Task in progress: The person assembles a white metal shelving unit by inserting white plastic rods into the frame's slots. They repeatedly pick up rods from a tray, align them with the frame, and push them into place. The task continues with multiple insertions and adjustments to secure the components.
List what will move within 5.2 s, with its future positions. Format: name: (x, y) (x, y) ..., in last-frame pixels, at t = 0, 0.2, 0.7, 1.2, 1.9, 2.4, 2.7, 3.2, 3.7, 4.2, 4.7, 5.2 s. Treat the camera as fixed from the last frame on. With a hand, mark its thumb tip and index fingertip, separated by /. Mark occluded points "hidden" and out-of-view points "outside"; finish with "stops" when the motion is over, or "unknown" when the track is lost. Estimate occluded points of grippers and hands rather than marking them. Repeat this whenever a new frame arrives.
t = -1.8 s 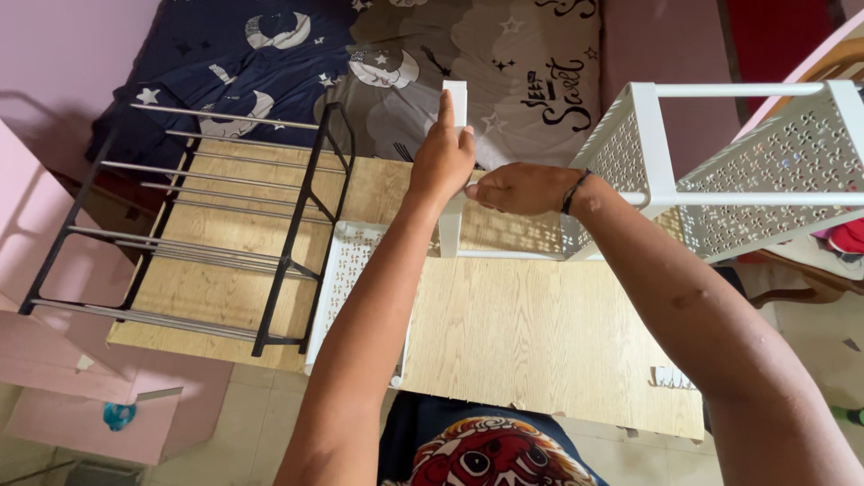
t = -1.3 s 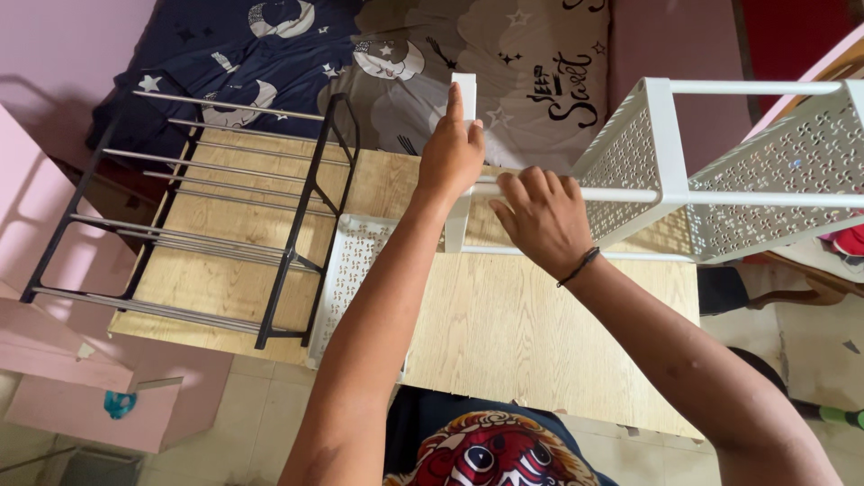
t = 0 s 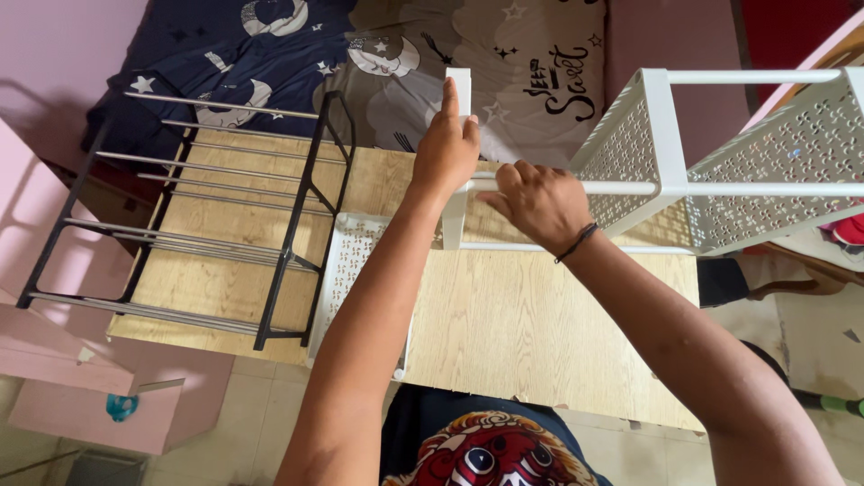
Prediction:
white perforated shelving unit: (645, 166) (646, 165) (644, 168) (646, 164) (647, 165) (648, 162) (647, 163) (645, 162) (643, 164) (636, 169) stops
white plastic rod: (562, 186) (562, 186) (560, 187) (562, 184) (561, 186) (561, 183) (561, 184) (560, 188) (563, 184) (553, 196) stops
left hand: (471, 119)/(443, 78) (473, 120)/(443, 79) (472, 120)/(444, 79) (472, 117)/(444, 76) (472, 118)/(443, 75) (473, 117)/(444, 76) (474, 118)/(445, 76) (474, 114)/(447, 72) (478, 137)/(470, 125) (583, 201)/(575, 187) (592, 202)/(557, 226) (583, 202)/(570, 201)
right hand: (480, 198)/(512, 186) (479, 196)/(514, 190) (479, 183)/(517, 205) (474, 193)/(486, 178) (469, 175)/(496, 200) (472, 194)/(484, 177) (472, 188)/(487, 186) (480, 206)/(477, 190) (539, 205)/(541, 161) (652, 151)/(653, 116) stops

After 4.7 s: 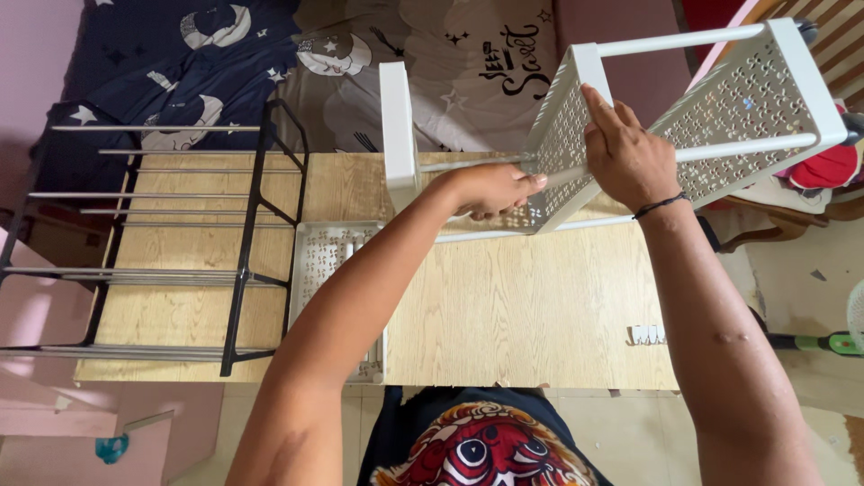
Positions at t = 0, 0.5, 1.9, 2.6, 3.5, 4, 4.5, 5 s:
white perforated shelving unit: (581, 143) (583, 143) (554, 148) stops
white plastic rod: (510, 189) (507, 186) (445, 314) (393, 342) (350, 307) (347, 302) (343, 295) hidden
left hand: (545, 181)/(515, 209) (536, 182)/(523, 182) (429, 331)/(428, 320) (387, 393)/(377, 382) (350, 331)/(342, 321) (353, 329)/(347, 323) (343, 337)/(335, 328) (363, 315)/(355, 309)
right hand: (594, 123)/(591, 83) (597, 124)/(594, 82) (478, 308)/(456, 296) (414, 320)/(390, 318) (379, 305)/(341, 300) (386, 310)/(348, 301) (411, 299)/(368, 289) (454, 303)/(425, 283)

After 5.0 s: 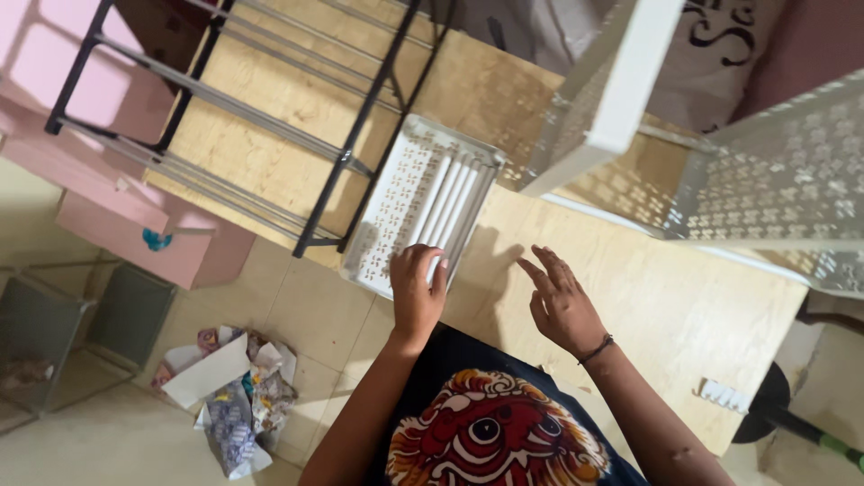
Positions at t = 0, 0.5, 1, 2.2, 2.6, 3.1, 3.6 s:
white perforated shelving unit: (769, 182) (769, 182) (781, 182) (777, 196) (776, 193) (761, 204) (765, 217)
left hand: (444, 261)/(440, 251) (533, 185)/(517, 144) (543, 192)/(533, 173) (578, 151)/(555, 130) (585, 135)/(563, 107) (582, 130)/(559, 109) (573, 123)/(558, 110)
right hand: (541, 291)/(522, 258) (706, 259)/(766, 241) (694, 244)/(720, 236) (752, 215)/(771, 240) (764, 207)/(772, 234) (762, 207)/(761, 233) (783, 225)/(812, 210)

